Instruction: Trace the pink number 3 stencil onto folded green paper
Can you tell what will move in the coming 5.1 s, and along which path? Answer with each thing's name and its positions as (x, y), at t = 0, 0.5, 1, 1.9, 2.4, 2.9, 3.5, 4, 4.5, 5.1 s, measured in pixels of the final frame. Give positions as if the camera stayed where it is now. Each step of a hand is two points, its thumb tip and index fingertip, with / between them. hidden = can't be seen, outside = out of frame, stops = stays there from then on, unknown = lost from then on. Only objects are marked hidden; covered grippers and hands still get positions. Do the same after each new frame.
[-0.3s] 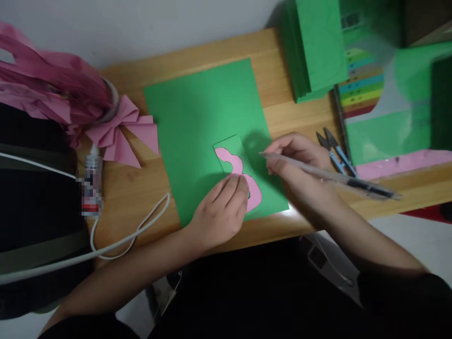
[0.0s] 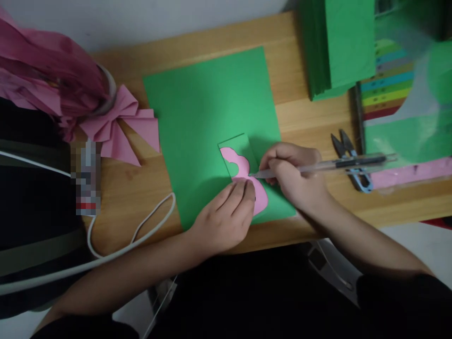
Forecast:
clear gel pen: (323, 167) (321, 168) (320, 174) (330, 187) (332, 202) (325, 201) (326, 199) (321, 209) (319, 218) (320, 220)
right hand: (270, 160)/(262, 174) (267, 162)/(261, 176) (267, 164)/(262, 177) (278, 171)/(270, 184) (280, 177)/(271, 187) (275, 177)/(267, 183) (276, 174)/(266, 181) (277, 180)/(266, 184) (278, 187)/(268, 188) (281, 190)/(272, 191)

